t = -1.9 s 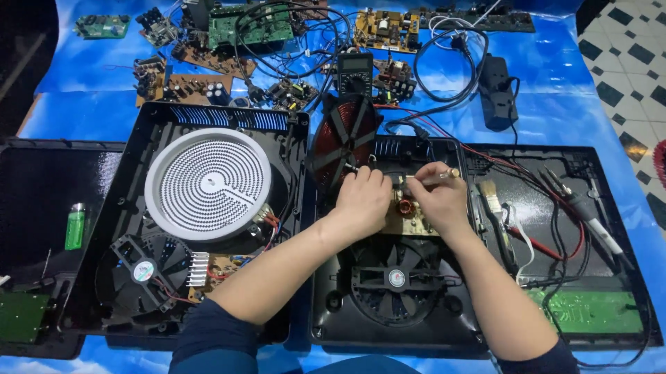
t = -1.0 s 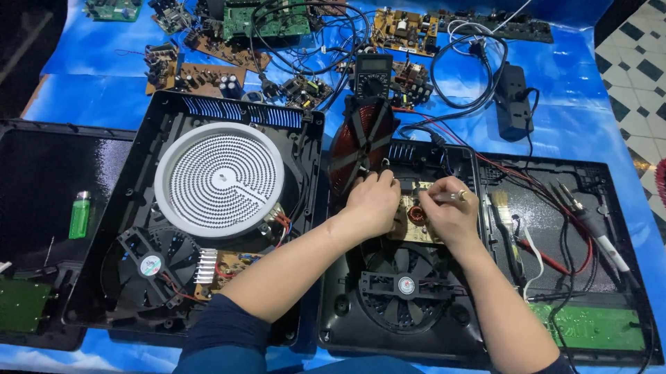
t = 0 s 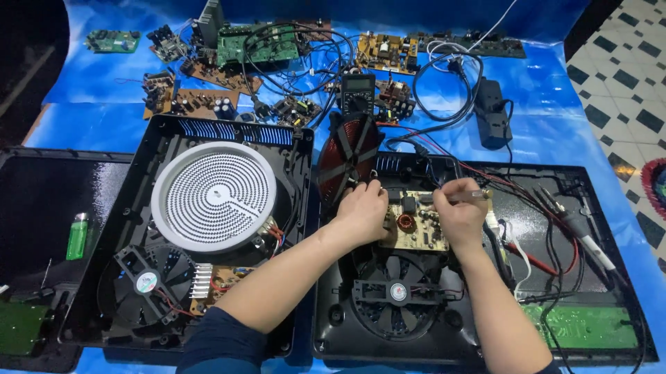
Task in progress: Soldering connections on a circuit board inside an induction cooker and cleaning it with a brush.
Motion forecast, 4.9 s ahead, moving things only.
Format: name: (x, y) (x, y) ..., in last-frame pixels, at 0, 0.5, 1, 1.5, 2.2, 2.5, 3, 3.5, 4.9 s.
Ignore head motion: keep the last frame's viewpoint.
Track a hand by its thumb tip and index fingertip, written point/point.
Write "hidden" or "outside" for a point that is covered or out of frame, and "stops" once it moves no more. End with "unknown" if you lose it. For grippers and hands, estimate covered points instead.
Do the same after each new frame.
clear-handled tester screwdriver with brass cap: (460, 196) (452, 196) (444, 179) (430, 172) (453, 185) (452, 187) (453, 185) (458, 186) (463, 190)
right hand: (440, 192)/(445, 194) (431, 196)/(434, 197) (425, 191)/(430, 182) (420, 187)/(418, 176) (442, 200)/(441, 191) (435, 201)/(435, 192) (436, 198)/(437, 192) (444, 195)/(444, 192) (439, 201)/(443, 198)

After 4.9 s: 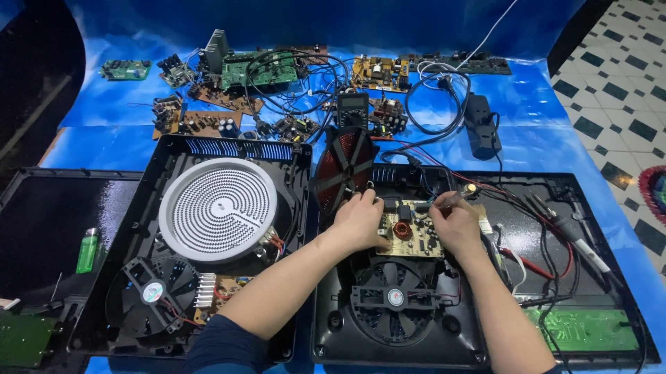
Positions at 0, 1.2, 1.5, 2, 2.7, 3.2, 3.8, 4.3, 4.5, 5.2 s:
clear-handled tester screwdriver with brass cap: (455, 198) (461, 201) (463, 201) (459, 203) (455, 205) (447, 207) (451, 205) (441, 208) (442, 207) (453, 214)
right hand: (432, 211)/(436, 207) (436, 209)/(442, 208) (436, 208)/(442, 210) (432, 208)/(440, 211) (427, 213)/(435, 215) (422, 219)/(426, 212) (426, 216)/(431, 211) (425, 216)/(425, 214) (423, 219)/(425, 217) (427, 227)/(426, 220)

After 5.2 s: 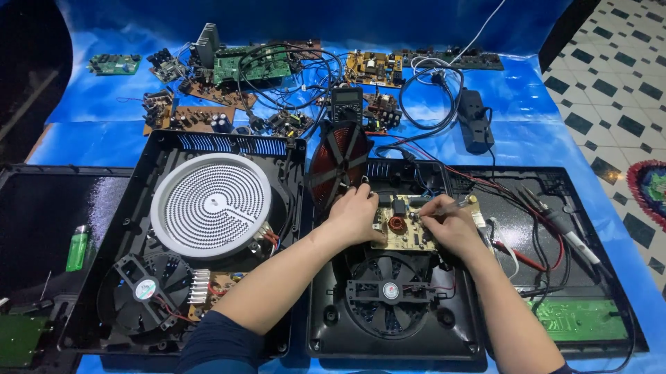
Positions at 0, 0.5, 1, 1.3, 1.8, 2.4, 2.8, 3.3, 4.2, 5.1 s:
clear-handled tester screwdriver with brass cap: (448, 209) (430, 199) (447, 198) (446, 207) (445, 209) (451, 217) (449, 217) (448, 218) (446, 216) (446, 225)

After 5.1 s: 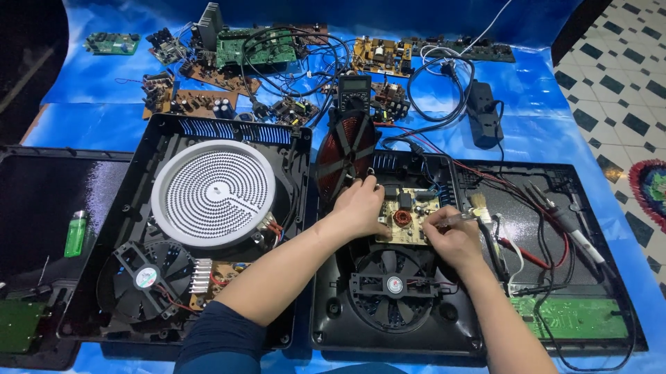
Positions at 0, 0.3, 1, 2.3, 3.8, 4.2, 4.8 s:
clear-handled tester screwdriver with brass cap: (452, 220) (454, 221) (456, 219) (448, 225) (451, 249) (457, 250) (466, 249)
right hand: (425, 224)/(428, 222) (422, 228)/(428, 229) (428, 223)/(428, 219) (416, 229)/(420, 227) (420, 245)/(422, 246) (424, 239)/(426, 239) (433, 240)/(433, 239)

